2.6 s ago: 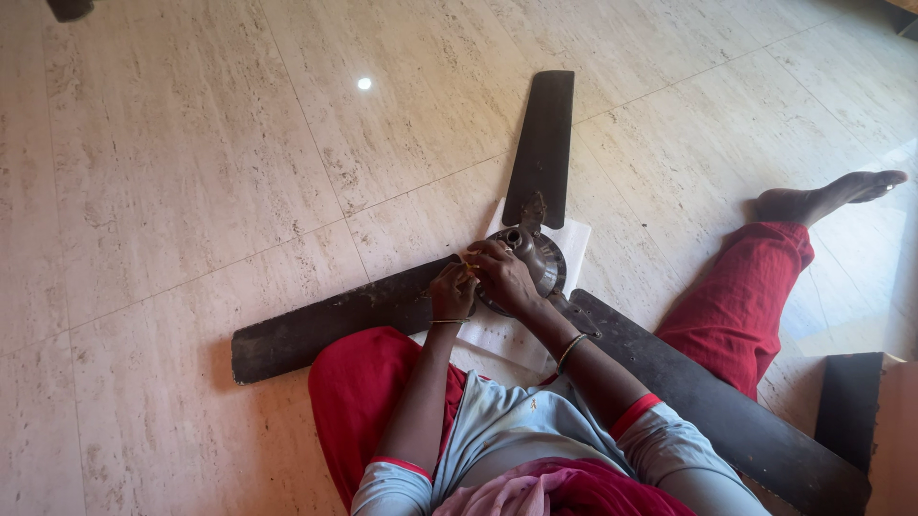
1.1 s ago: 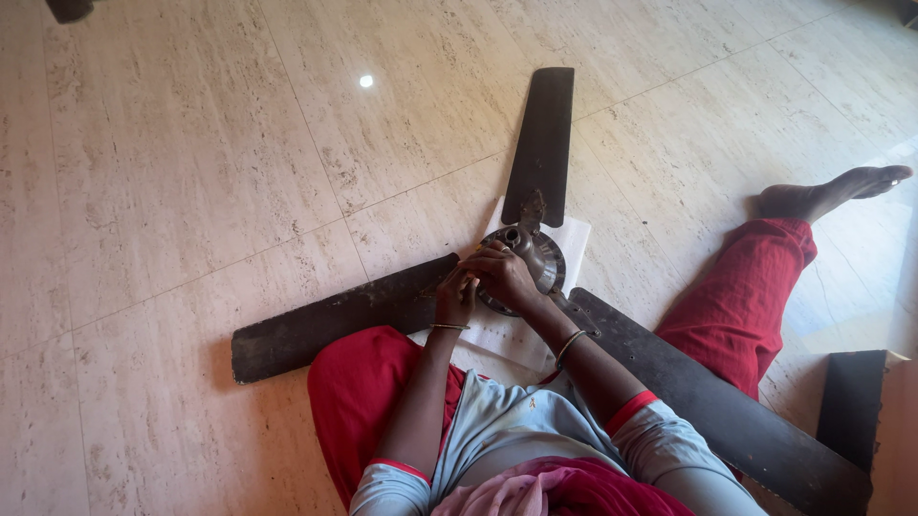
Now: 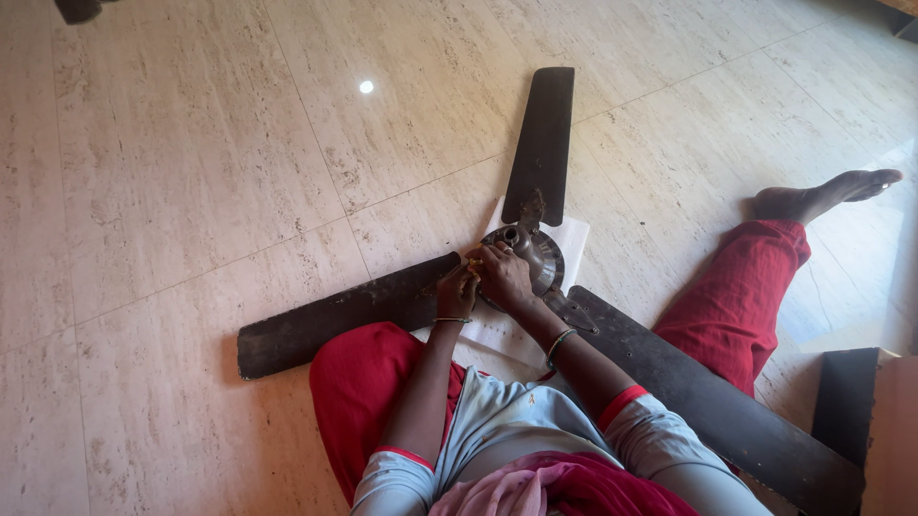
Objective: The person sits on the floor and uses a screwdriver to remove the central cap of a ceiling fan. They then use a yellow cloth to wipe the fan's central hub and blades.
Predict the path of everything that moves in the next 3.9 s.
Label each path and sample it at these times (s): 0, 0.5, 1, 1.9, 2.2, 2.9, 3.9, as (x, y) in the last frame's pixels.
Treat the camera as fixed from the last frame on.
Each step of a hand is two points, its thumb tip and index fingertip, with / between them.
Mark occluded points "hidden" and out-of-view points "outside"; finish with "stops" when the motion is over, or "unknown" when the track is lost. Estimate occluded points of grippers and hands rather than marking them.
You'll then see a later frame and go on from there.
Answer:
yellow-handled screwdriver: (470, 265) (472, 264) (506, 282) (616, 329) (621, 317) (565, 318) (592, 329)
left hand: (476, 276)/(478, 269) (475, 274)/(476, 269) (480, 282)/(470, 267) (479, 311)/(437, 285) (493, 316)/(445, 276) (468, 326)/(456, 272) (459, 310)/(459, 319)
right hand: (471, 269)/(470, 258) (471, 267)/(471, 258) (521, 287)/(519, 278) (622, 298)/(615, 311) (623, 285)/(619, 298) (560, 316)/(556, 309) (591, 300)/(587, 310)

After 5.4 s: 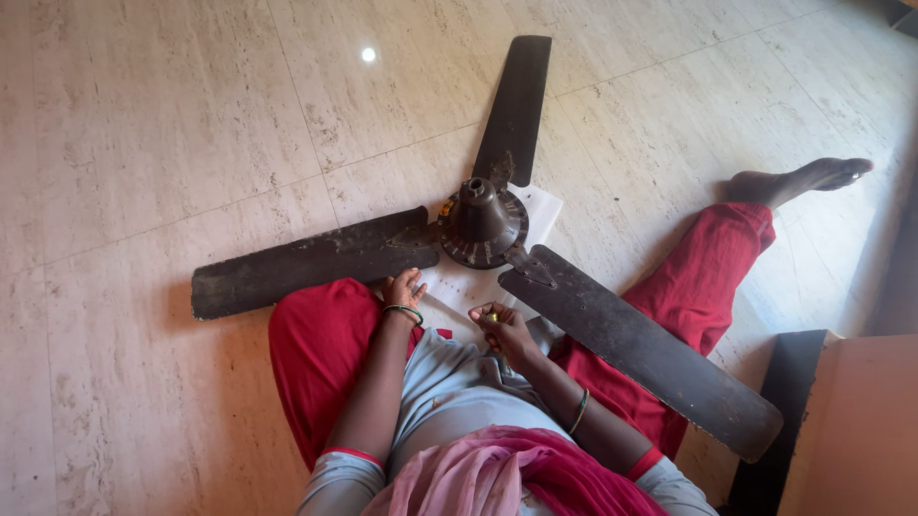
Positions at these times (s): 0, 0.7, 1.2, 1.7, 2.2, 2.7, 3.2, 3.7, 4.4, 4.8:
yellow-handled screwdriver: (493, 320) hidden hidden hidden (480, 314) (458, 308) (462, 309) (463, 305) (475, 299) (499, 297)
dark bell-shaped fan cap: (479, 205) (479, 205) (479, 205) (479, 205) (479, 205) (480, 207) (470, 189) (606, 254) (623, 268) (623, 268)
left hand: (412, 267)/(404, 267) (419, 315)/(421, 312) (511, 422)/(529, 381) (507, 406)/(506, 372) (494, 331)/(489, 305) (473, 302)/(483, 303) (477, 303)/(487, 307) (480, 300)/(487, 305) (482, 317)/(486, 302) (492, 318)/(495, 305)
right hand: (474, 318)/(476, 320) (508, 368)/(509, 339) (547, 348)/(543, 341) (483, 323)/(484, 316) (473, 318)/(468, 298) (468, 197)/(479, 179) (487, 163)/(491, 164) (619, 234)/(623, 231) (490, 306)/(483, 312) (494, 302)/(492, 298)

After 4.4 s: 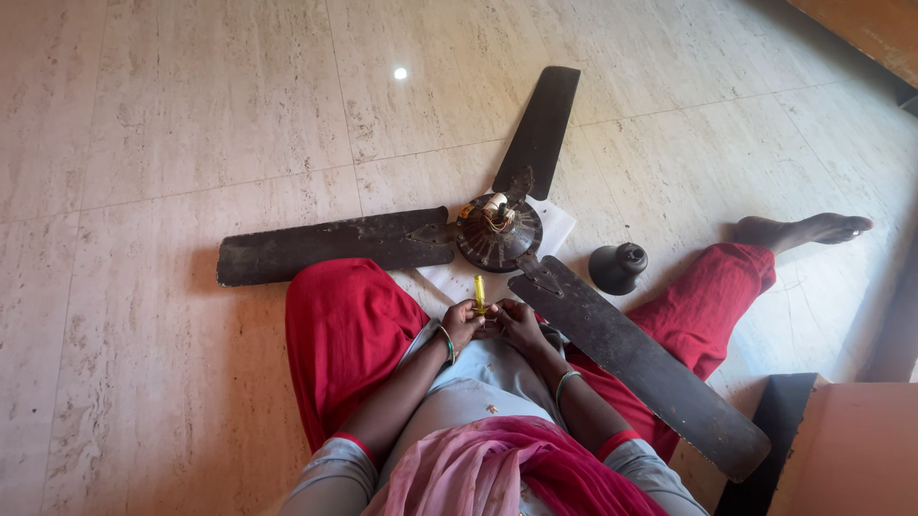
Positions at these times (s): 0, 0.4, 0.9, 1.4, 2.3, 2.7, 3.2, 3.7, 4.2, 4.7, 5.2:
yellow-handled screwdriver: (480, 300) (504, 301) (501, 301) (557, 289) (560, 285) (561, 283) (549, 285) (572, 275) (556, 237) (549, 249) (541, 248)
left hand: (485, 319)/(491, 305) (494, 320)/(499, 309) (498, 322)/(500, 313) (499, 314)/(500, 304) (486, 304)/(487, 314) (488, 304)/(489, 314) (488, 304)/(482, 294) (494, 302)/(487, 289) stops
right hand: (494, 306)/(487, 312) (498, 304)/(497, 301) (494, 312)/(495, 298) (578, 283)/(589, 267) (557, 278)/(568, 266) (555, 278)/(567, 266) (560, 267)/(572, 255) (592, 269)/(601, 257) (567, 231)/(574, 218) (546, 243)/(551, 229) (534, 249)/(540, 233)

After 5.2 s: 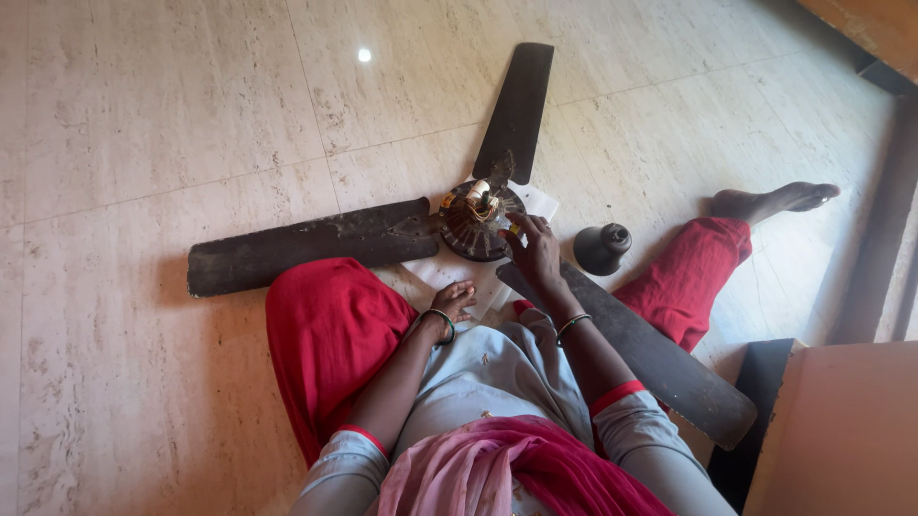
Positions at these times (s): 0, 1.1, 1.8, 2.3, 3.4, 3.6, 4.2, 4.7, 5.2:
left hand: (473, 287)/(473, 281) (476, 289)/(477, 283) (482, 297)/(479, 286) stops

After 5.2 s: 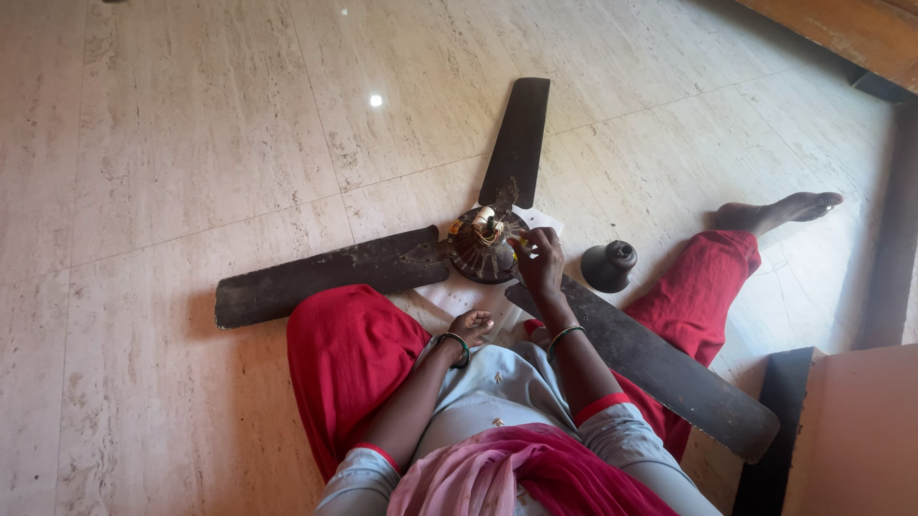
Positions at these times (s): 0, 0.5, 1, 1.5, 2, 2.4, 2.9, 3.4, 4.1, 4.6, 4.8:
right hand: (513, 241)/(523, 236) (514, 241)/(514, 234) (508, 241)/(507, 238) (502, 244)/(511, 242) (511, 245)/(510, 239) (503, 246)/(505, 241) (500, 248)/(508, 245) (514, 241)/(513, 235) (506, 240)/(514, 233) (503, 242)/(507, 235) (506, 240)/(505, 231)

